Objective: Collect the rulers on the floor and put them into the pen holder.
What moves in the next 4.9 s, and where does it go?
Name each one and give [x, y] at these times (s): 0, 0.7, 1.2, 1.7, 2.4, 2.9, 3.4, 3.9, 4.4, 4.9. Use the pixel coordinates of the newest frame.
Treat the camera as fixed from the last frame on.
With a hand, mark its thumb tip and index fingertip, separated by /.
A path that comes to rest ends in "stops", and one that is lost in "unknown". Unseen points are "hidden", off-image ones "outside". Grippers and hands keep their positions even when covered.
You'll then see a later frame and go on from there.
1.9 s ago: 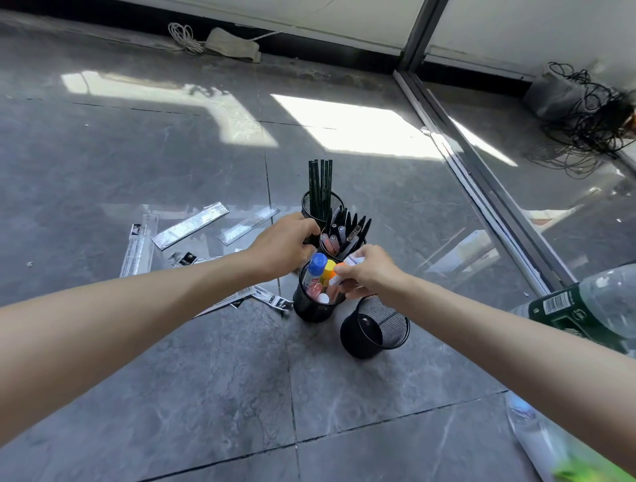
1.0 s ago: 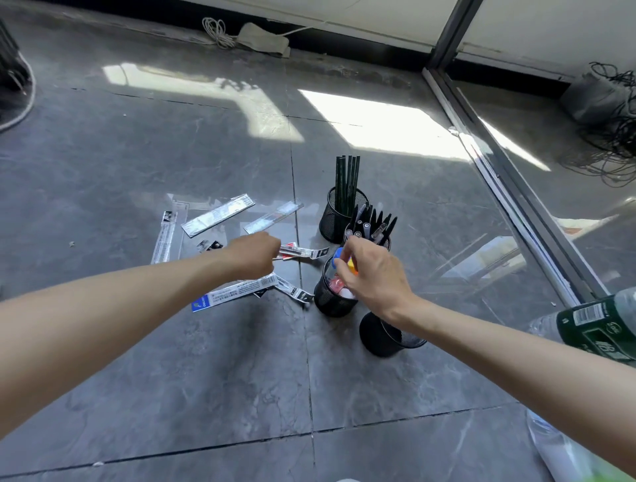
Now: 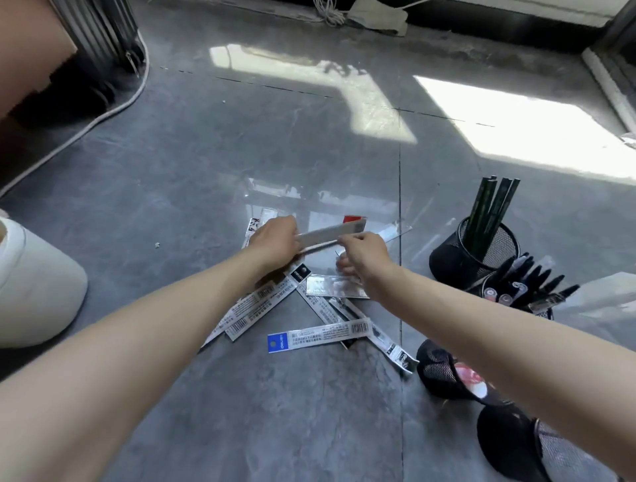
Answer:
silvery ruler: [328, 235] [371, 323] [391, 330] [394, 342] [414, 353] [386, 327] [384, 333] [377, 345] [399, 354] hidden
clear ruler with red label: [333, 287] [350, 293] [336, 256] [388, 297] [397, 314] [393, 287] [379, 299] [372, 307] [392, 311] [402, 304]
clear bluish ruler: [384, 236] [384, 236] [384, 236] [384, 236] [376, 236] [383, 269] hidden hidden hidden hidden
clear plastic ruler: [267, 217] [267, 217] [267, 217] [267, 217] [267, 217] [267, 217] [263, 234] [275, 244] [351, 268] hidden
left hand: [300, 240]/[294, 239] [341, 303]/[337, 277] [315, 276]/[323, 272] [379, 317]/[380, 318] [359, 258]/[342, 244] [369, 308]/[362, 295] [271, 273]/[233, 252] [263, 280]/[235, 263] [328, 295]/[336, 305] [412, 392]/[398, 352]
right hand: [338, 241]/[336, 245] [382, 280]/[384, 270] [401, 275]/[427, 254] [375, 290]/[372, 283] [367, 301]/[374, 309] [368, 252]/[376, 272] [348, 288]/[358, 289] [339, 289]/[345, 293] [365, 267]/[365, 290] [378, 303]/[370, 303]

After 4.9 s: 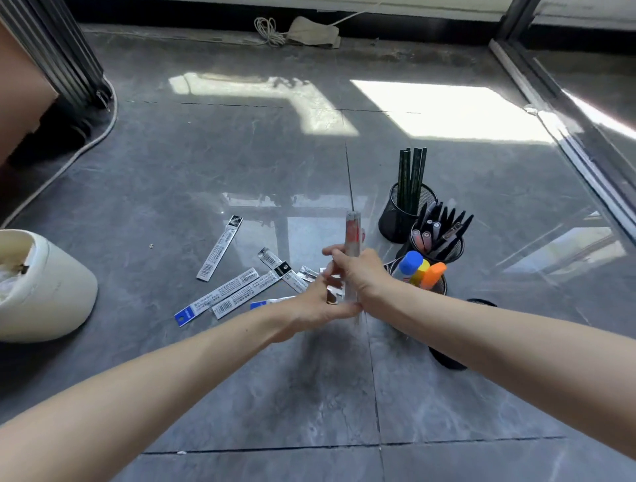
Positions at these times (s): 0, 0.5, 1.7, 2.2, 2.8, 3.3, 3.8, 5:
clear ruler with red label: [353, 253] [349, 281] [391, 212] [405, 227] [409, 249] [414, 251] [420, 253] [420, 253]
pen refill packet with blue end: [272, 303] [272, 303] [272, 303] [272, 303] [272, 303] [272, 303] [296, 300] [263, 325]
left hand: [363, 307]/[353, 286] [353, 311]/[362, 300] [406, 224]/[402, 219] [412, 240]/[409, 243] [412, 251]/[402, 231] [364, 244]/[351, 233] [275, 313]/[280, 302] [241, 293]/[245, 249]
right hand: [333, 253]/[326, 253] [333, 294]/[325, 283] [438, 270]/[418, 265] [435, 270]/[420, 269] [414, 256]/[417, 254] [406, 254]/[392, 212] [346, 286]/[336, 259] [305, 287]/[304, 239]

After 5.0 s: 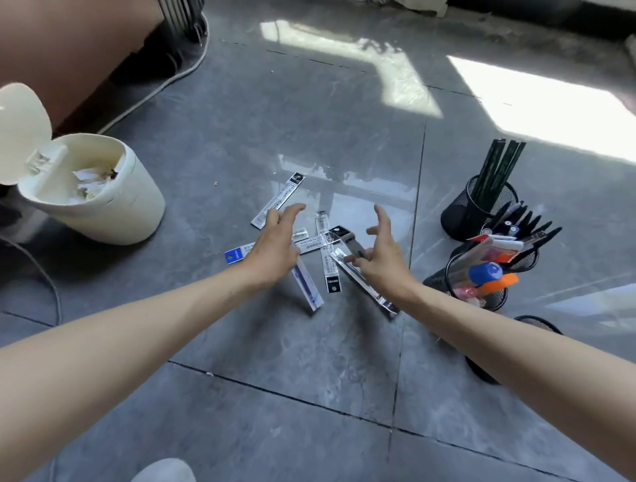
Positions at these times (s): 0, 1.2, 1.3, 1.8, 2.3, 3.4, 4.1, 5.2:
pen refill packet with blue end: [248, 249] [248, 249] [248, 249] [248, 249] [248, 249] [248, 249] [248, 249] [343, 248]
pen refill packet with black end: [316, 241] [316, 241] [316, 241] [315, 236] [320, 241] [402, 265] hidden hidden
pen refill packet with blue end: [306, 283] [407, 277] [407, 275] [397, 275] [401, 294] hidden hidden hidden
pen refill packet with black end: [328, 253] [328, 253] [328, 253] [328, 253] [328, 253] [340, 246] [396, 247] hidden
pen refill packet with black end: [366, 281] [382, 285] [383, 282] hidden hidden hidden hidden hidden
bundle of pen refill packets: hidden hidden hidden [401, 288] [401, 296] [398, 280] [397, 270] [401, 279]
left hand: [292, 247]/[306, 206] [355, 268]/[350, 274] [358, 259]/[351, 269] [287, 247]/[290, 238] [313, 251]/[309, 241] [320, 253]/[323, 258] [382, 254]/[383, 250] [338, 242]/[346, 247]
right hand: [354, 258]/[365, 210] [382, 273]/[384, 276] [384, 272]/[384, 274] [374, 274]/[373, 276] [370, 260]/[374, 267] [370, 263]/[378, 264] [378, 227]/[363, 247] [377, 240]/[374, 260]

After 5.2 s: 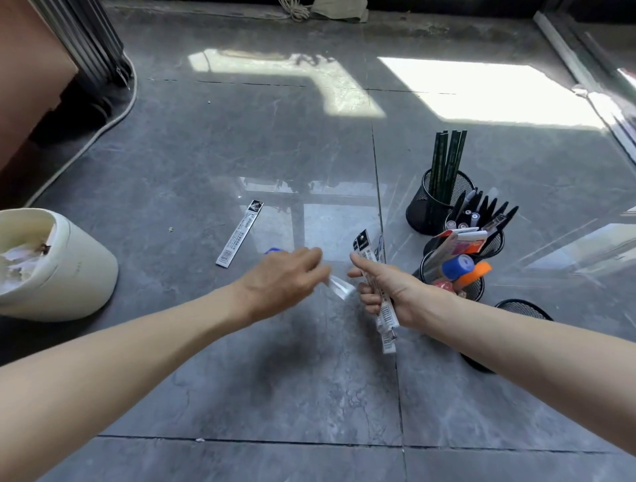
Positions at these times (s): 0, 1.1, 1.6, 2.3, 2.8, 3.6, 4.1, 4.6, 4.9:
mesh pen holder with glue sticks and highlighters: [449, 278] [449, 278] [449, 278] [449, 278] [449, 278] [449, 278] [449, 278] [449, 278] [451, 294]
pen refill packet with black end: [240, 234] [313, 250] hidden hidden hidden hidden hidden hidden hidden
bundle of pen refill packets: [379, 290] [375, 279] [366, 251] [358, 257] [426, 179] [560, 303] [532, 322] [521, 319] [521, 319]
left hand: [306, 268]/[316, 270] [309, 277]/[304, 259] [384, 306]/[372, 277] [367, 284]/[364, 275] [419, 227]/[425, 206] [555, 337]/[548, 319] [520, 306]/[519, 291] [417, 256]/[407, 247] [425, 273]/[418, 266]
right hand: [346, 256]/[348, 276] [342, 251]/[355, 266] [343, 255]/[353, 261] [339, 259]/[348, 260] [403, 188]/[396, 177] [529, 288]/[537, 284] [535, 268]/[551, 271] [528, 249]/[526, 250] [514, 245]/[510, 244]

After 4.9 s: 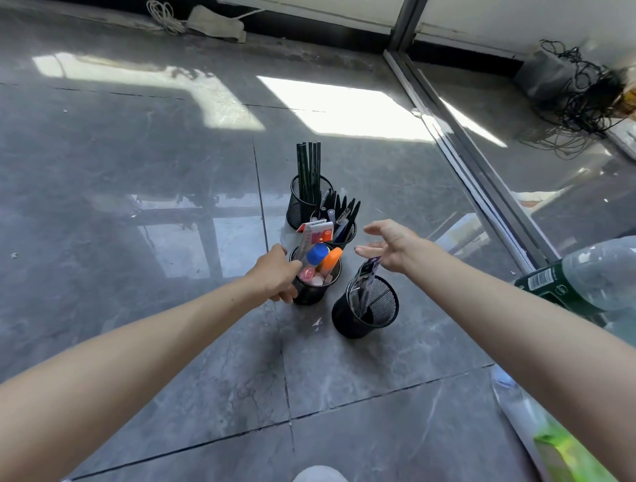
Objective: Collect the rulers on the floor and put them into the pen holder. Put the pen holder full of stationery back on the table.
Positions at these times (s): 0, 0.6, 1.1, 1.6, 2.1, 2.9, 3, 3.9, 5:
mesh pen holder with glue sticks and highlighters: [313, 277] [287, 263] [250, 243] [170, 209] outside hidden hidden hidden hidden
mesh pen holder with black pens: [338, 225] [329, 240] [307, 236] [273, 201] outside hidden hidden hidden hidden
clear ruler with red label: [315, 236] [277, 218] [241, 199] [135, 153] hidden hidden hidden hidden hidden
orange highlighter: [330, 261] [299, 244] [263, 226] [179, 183] hidden hidden hidden hidden hidden
left hand: [294, 264]/[290, 258] [267, 248]/[272, 249] [231, 230]/[237, 233] [132, 203]/[150, 204] unknown
right hand: [361, 232]/[362, 232] [345, 245]/[350, 239] [330, 243]/[312, 226] [297, 209]/[286, 192] outside unknown

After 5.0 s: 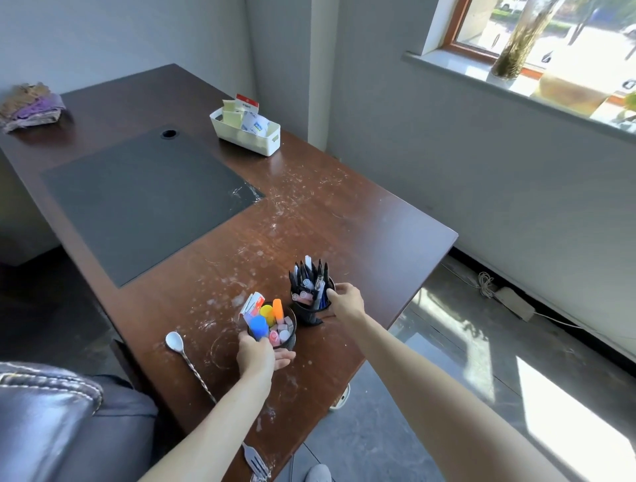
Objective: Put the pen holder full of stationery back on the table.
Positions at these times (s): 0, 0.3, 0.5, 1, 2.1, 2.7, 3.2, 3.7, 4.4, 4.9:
mesh pen holder with green pencils: outside outside outside outside outside outside outside [583, 443] [383, 287] [369, 257]
black mesh pen holder for refills: outside outside outside outside outside outside outside outside [442, 276] [410, 244]
bundle of pen refill packets: outside outside outside outside outside outside outside outside [441, 252] [403, 230]
left hand: [263, 337]/[248, 327] [268, 346]/[261, 346] [335, 371]/[332, 378] outside outside/[470, 472] outside outside [556, 445]/[540, 428] [368, 300]/[353, 290] [355, 279]/[347, 269]
right hand: [328, 293]/[329, 288] [343, 311]/[337, 306] [395, 342]/[386, 334] outside outside outside outside outside [461, 288]/[452, 279] [426, 253]/[416, 245]

